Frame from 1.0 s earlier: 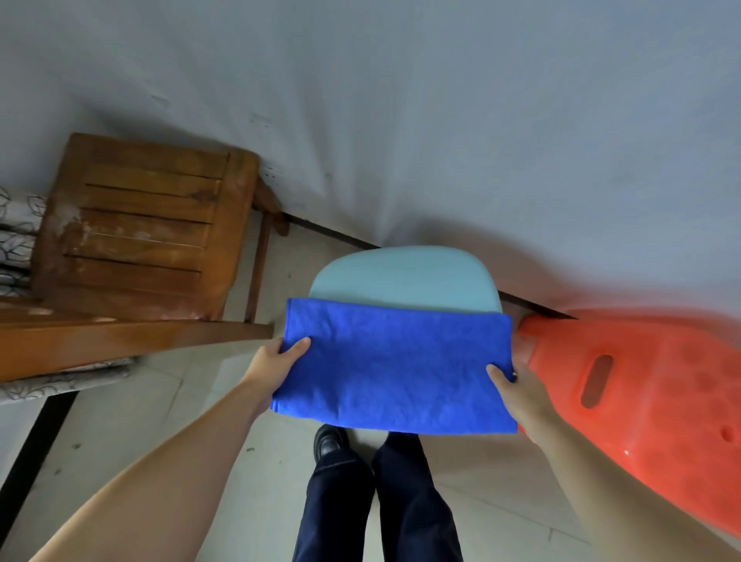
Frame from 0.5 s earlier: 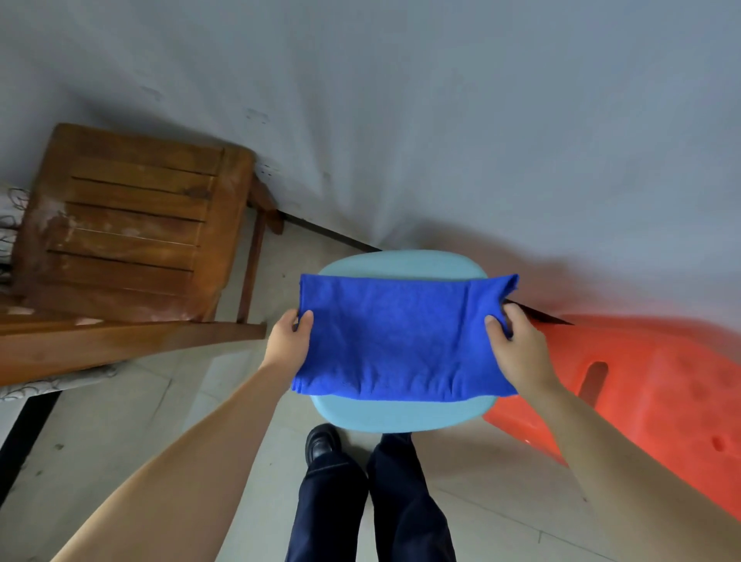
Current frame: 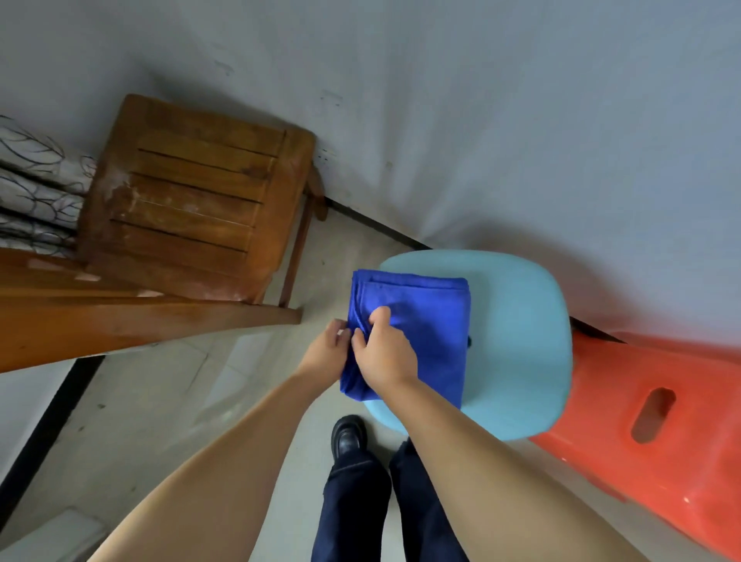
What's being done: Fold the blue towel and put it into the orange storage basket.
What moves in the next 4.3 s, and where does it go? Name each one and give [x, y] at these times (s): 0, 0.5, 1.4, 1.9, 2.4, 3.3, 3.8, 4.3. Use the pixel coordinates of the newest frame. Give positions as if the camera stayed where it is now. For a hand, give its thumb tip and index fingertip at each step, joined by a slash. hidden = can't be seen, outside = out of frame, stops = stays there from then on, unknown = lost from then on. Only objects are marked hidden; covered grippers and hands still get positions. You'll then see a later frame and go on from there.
blue towel: [417, 334] [412, 339] [716, 506] hidden hidden hidden outside outside
left hand: [346, 329]/[351, 332] [381, 320]/[366, 321] [699, 440]/[684, 412] unknown
right hand: [359, 326]/[374, 320] [465, 325]/[476, 320] outside unknown

